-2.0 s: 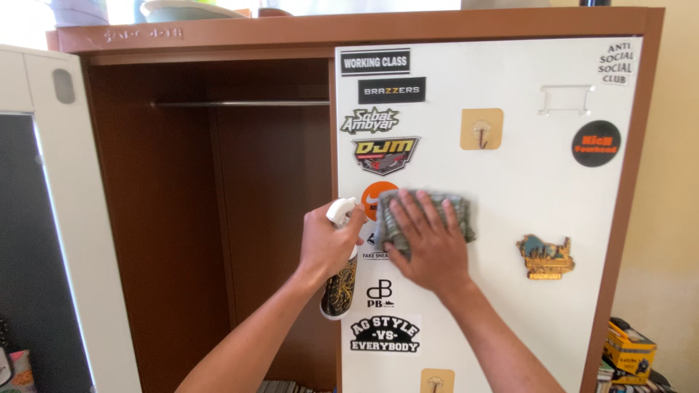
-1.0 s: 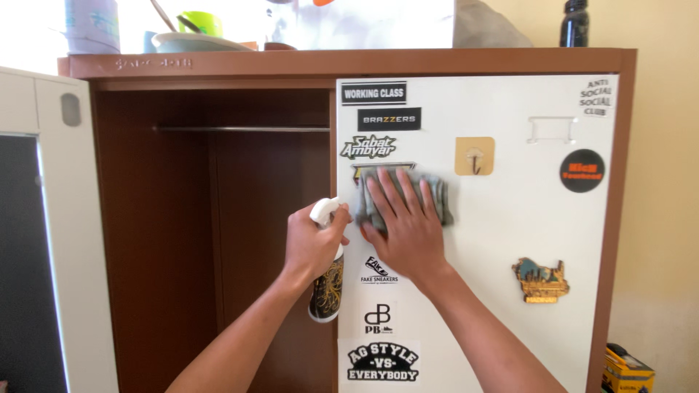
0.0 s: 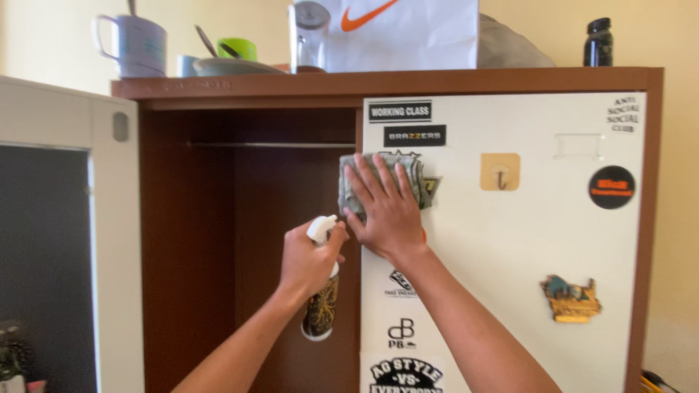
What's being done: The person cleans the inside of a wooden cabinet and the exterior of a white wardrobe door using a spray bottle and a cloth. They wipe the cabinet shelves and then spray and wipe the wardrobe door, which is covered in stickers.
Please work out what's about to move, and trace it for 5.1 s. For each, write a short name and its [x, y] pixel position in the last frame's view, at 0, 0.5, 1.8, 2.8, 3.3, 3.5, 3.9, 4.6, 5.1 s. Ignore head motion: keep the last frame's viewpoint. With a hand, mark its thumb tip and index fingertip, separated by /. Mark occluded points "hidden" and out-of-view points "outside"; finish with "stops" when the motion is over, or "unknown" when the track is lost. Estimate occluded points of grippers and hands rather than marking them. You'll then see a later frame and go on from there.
black and gold spray bottle with white trigger: [322, 282] [336, 274] [318, 317] [313, 343] [313, 352] [316, 352] [325, 360] outside outside
grey-green checked cloth: [382, 183] [440, 186] [389, 258] [399, 192] [363, 316] [386, 340] [496, 323] outside outside
left hand: [343, 228]/[345, 237] [359, 218]/[360, 228] [335, 262]/[338, 271] [336, 288]/[338, 300] [327, 299]/[333, 310] [328, 300]/[334, 311] [344, 310]/[347, 320] outside outside
right hand: [346, 212]/[349, 166] [399, 205]/[411, 161] [355, 276]/[361, 238] [358, 207]/[368, 166] [339, 349]/[329, 316] [372, 370]/[352, 343] [493, 333]/[499, 305] outside outside

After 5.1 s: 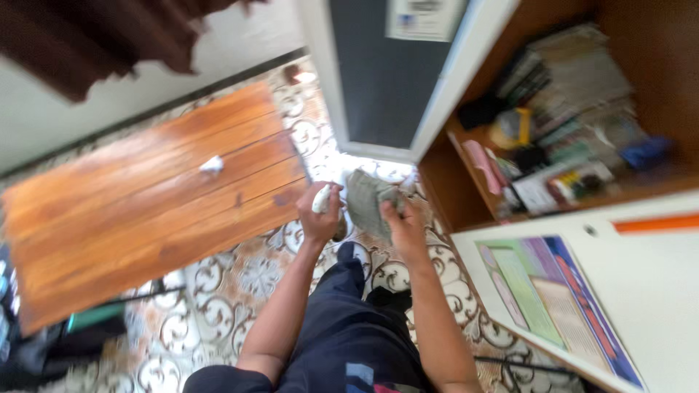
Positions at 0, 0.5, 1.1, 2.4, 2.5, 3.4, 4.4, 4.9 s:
black and gold spray bottle with white trigger: [330, 213] [262, 201] [251, 205] stops
grey-green checked cloth: [372, 203] [306, 209] [301, 204] [338, 193] [340, 194] [344, 199] [350, 235] [343, 212]
left hand: [335, 188]/[337, 189] [285, 185]/[274, 187] [285, 226]/[239, 194] [330, 216]/[344, 201] [327, 213]/[345, 212] [282, 181]/[296, 176] [338, 229]/[355, 225] [315, 202]/[334, 193]
right hand: [384, 205]/[375, 204] [312, 205]/[309, 199] [316, 196]/[308, 197] [350, 203]/[354, 180] [340, 216]/[358, 183] [379, 163]/[370, 163] [352, 219]/[354, 213] [383, 211]/[362, 197]

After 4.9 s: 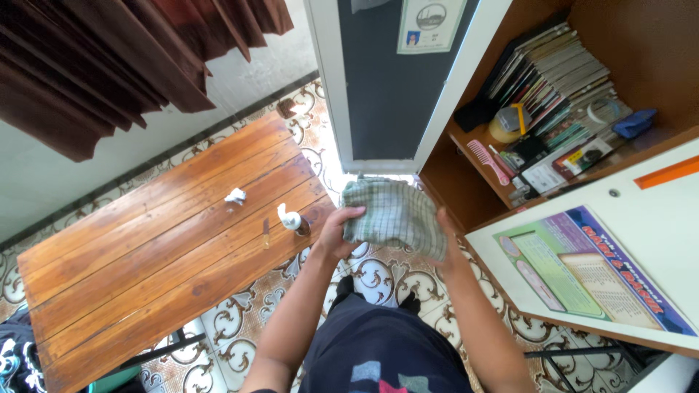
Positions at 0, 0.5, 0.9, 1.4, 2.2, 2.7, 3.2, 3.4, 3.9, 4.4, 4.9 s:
black and gold spray bottle with white trigger: [293, 221] [293, 221] [293, 221] [293, 221] [293, 221] [300, 233] [364, 223] [460, 214] outside outside outside
grey-green checked cloth: [393, 216] [382, 208] [375, 199] [363, 210] [347, 209] [371, 224] [437, 235] [517, 249] outside outside outside
left hand: [365, 209]/[379, 200] [354, 205]/[355, 208] [365, 207]/[376, 204] [356, 212]/[353, 198] [318, 220]/[320, 220] [326, 238]/[292, 213] [377, 228]/[376, 204] [470, 218]/[480, 189] outside outside outside
right hand: [436, 209]/[409, 199] [414, 202]/[419, 192] [370, 230]/[380, 198] [368, 229]/[373, 205] [346, 212]/[345, 198] [384, 216]/[377, 206] [439, 244]/[444, 230] [523, 258]/[534, 243] outside outside outside

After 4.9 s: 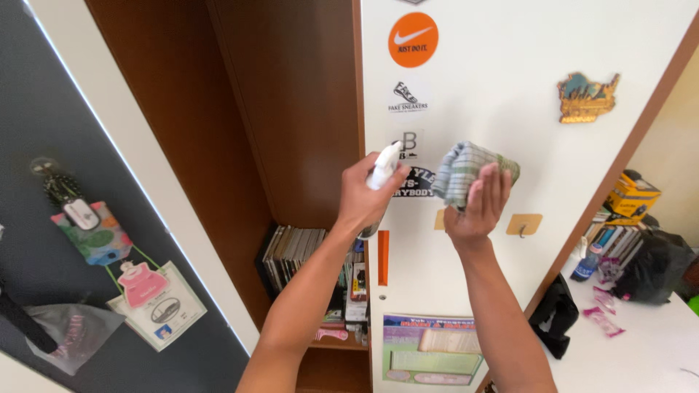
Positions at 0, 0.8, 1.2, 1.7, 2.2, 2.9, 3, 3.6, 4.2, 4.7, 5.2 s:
black and gold spray bottle with white trigger: [376, 192] [350, 205] [352, 201] [349, 209] [355, 205] [368, 201] [369, 200] [406, 201] [433, 180] [425, 156] [438, 141]
grey-green checked cloth: [473, 176] [446, 46] [524, 84] [404, 118] [502, 83] [477, 26] [501, 13] [500, 79] [496, 85] [480, 70] [550, 30]
left hand: [406, 170]/[400, 164] [366, 176]/[370, 168] [365, 173]/[370, 166] [365, 181]/[370, 169] [369, 179]/[375, 171] [378, 172]/[387, 164] [379, 171]/[389, 164] [422, 174]/[430, 165] [451, 142]/[459, 135] [444, 115]/[455, 108] [460, 94]/[474, 94]
right hand: [452, 189]/[470, 177] [411, 77]/[421, 28] [486, 107]/[517, 70] [384, 145]/[373, 113] [465, 107]/[492, 67] [437, 57]/[440, 13] [457, 47]/outside [485, 103]/[464, 66] [500, 106]/[458, 78] [457, 104]/[439, 74] [507, 74]/[506, 22]

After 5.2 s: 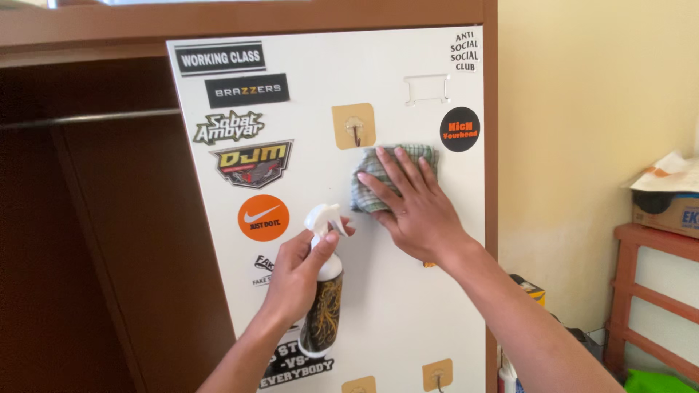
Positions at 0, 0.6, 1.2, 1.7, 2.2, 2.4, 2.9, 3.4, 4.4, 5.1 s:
black and gold spray bottle with white trigger: [323, 284] [405, 224] [417, 189] [394, 184] [367, 189] [366, 188] [369, 188] [339, 208] [312, 218] [289, 221]
grey-green checked cloth: [394, 177] [480, 151] [480, 158] [471, 155] [436, 42] [473, 38] [420, 119] [457, 53] [365, 79] [438, 65]
left hand: [332, 235]/[348, 233] [441, 176]/[418, 197] [445, 133]/[427, 144] [427, 130]/[405, 149] [394, 131]/[379, 148] [391, 134]/[379, 150] [390, 136]/[386, 142] [351, 152]/[351, 154] [330, 164]/[333, 166] [303, 165]/[307, 169]
right hand: [373, 212]/[359, 173] [456, 186]/[455, 145] [458, 193]/[456, 154] [444, 185]/[444, 149] [403, 74]/[401, 29] [439, 65]/[447, 20] [397, 152]/[387, 113] [420, 86]/[429, 39] [332, 107]/[330, 61] [405, 92]/[409, 46]

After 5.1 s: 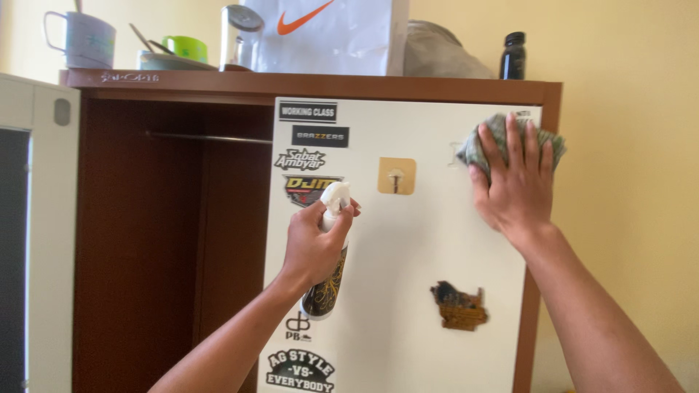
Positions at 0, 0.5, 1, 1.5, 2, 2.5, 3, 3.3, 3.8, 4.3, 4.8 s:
black and gold spray bottle with white trigger: [328, 254] [295, 249] [370, 263] [411, 273] [390, 301] [389, 323] [387, 363] [372, 370] [341, 366] outside outside
grey-green checked cloth: [510, 146] [367, 103] [478, 104] [519, 216] [519, 196] [512, 254] [497, 387] [458, 376] [385, 283] outside [497, 352]
left hand: [351, 210]/[356, 214] [316, 201]/[324, 206] [393, 217]/[401, 222] [434, 230]/[439, 235] [408, 264]/[413, 268] [401, 288]/[407, 292] [394, 330]/[401, 331] [377, 338]/[384, 337] [342, 335]/[351, 330] [360, 371]/[368, 369] [359, 381]/[368, 378]
right hand: [472, 166]/[483, 126] [334, 123]/[331, 86] [445, 125]/[445, 87] [489, 243]/[490, 204] [484, 214]/[486, 180] [486, 275]/[483, 242] outside/[482, 369] [433, 392]/[431, 358] [356, 305]/[355, 272] outside/[407, 378] [470, 371]/[477, 338]

